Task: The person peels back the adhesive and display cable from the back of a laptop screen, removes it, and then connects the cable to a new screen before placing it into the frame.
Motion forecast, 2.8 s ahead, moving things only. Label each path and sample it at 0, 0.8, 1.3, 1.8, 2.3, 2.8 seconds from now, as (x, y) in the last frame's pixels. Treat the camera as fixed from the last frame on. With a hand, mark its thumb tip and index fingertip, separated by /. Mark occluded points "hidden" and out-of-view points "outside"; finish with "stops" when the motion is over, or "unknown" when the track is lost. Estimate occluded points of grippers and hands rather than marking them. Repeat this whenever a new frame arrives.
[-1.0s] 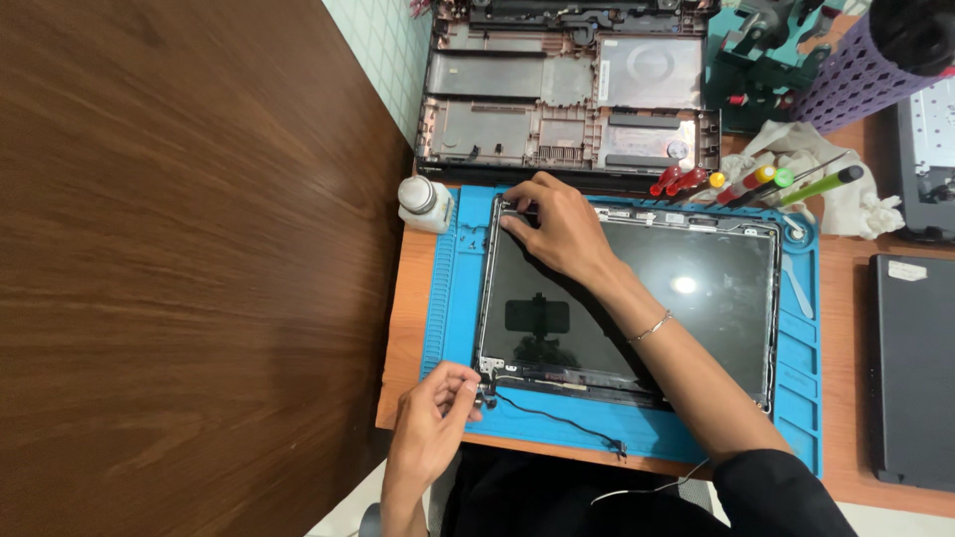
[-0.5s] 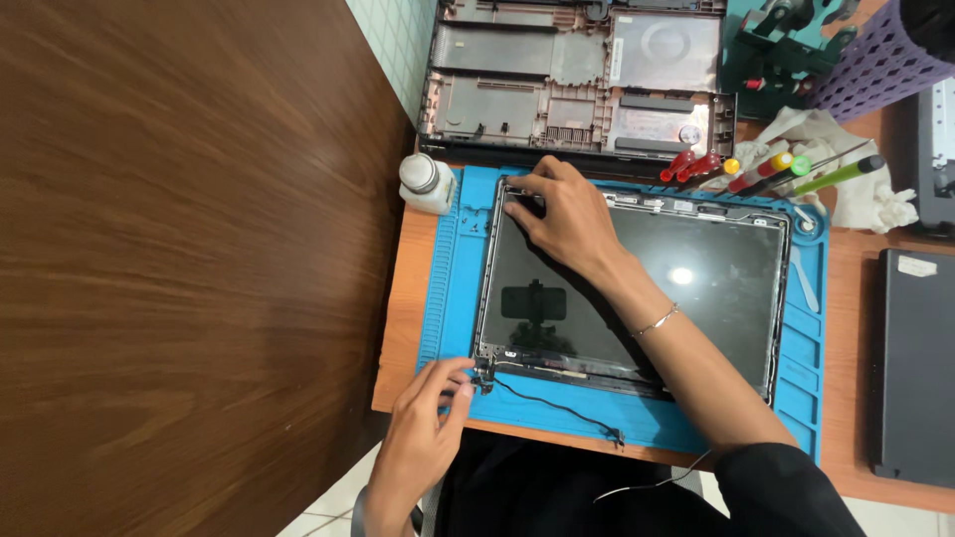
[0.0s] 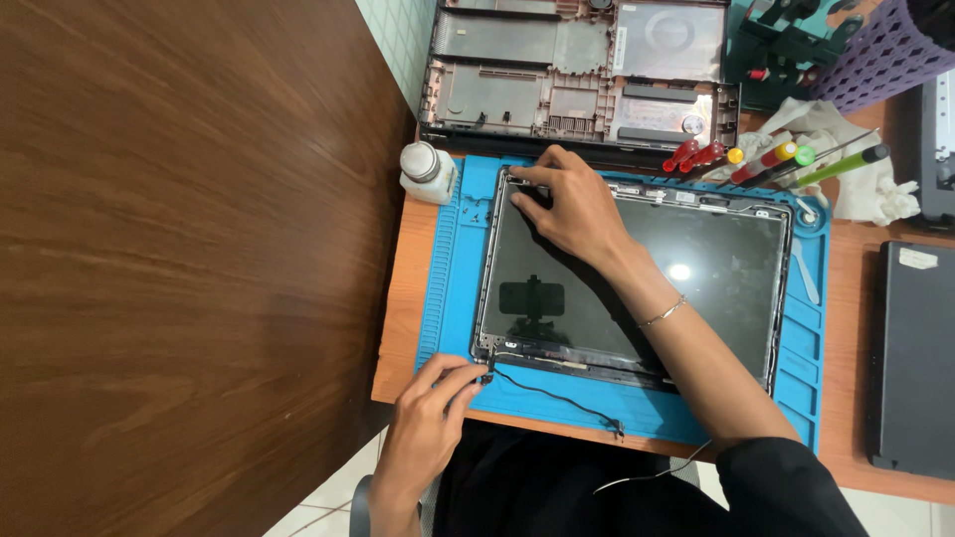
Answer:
left hand: (476, 387)/(481, 369) (459, 387)/(477, 364) (456, 393)/(476, 372) (460, 387)/(472, 367) (466, 386)/(475, 367) (478, 382)/(479, 366)
right hand: (516, 201)/(515, 175) (530, 186)/(525, 169) (527, 211)/(522, 184) (512, 356)/(514, 344) (510, 351)/(506, 341) (513, 358)/(507, 342)

